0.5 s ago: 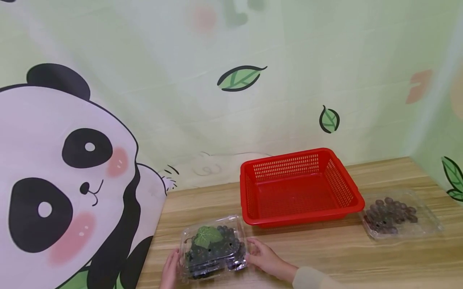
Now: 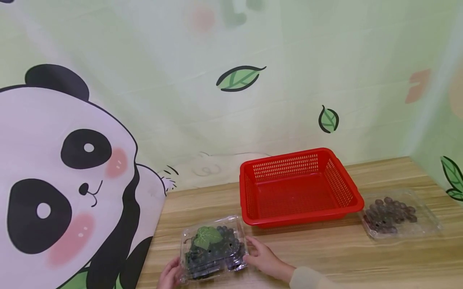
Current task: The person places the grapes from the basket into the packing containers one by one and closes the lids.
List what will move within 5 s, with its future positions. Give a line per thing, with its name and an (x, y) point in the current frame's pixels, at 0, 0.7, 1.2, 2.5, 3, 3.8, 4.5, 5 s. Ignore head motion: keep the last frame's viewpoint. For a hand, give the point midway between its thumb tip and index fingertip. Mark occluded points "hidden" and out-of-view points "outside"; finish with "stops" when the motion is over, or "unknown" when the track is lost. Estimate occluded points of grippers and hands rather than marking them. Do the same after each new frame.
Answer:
left hand: (182, 251) (183, 257) stops

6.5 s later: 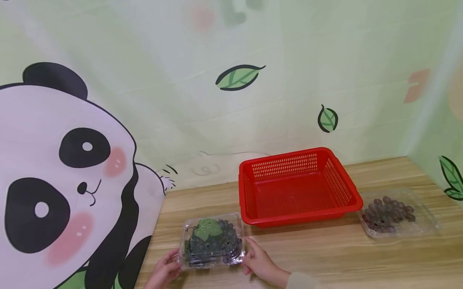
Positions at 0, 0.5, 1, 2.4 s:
left hand: (182, 248) (177, 240) (181, 222) unknown
right hand: (239, 239) (245, 240) (251, 237) unknown

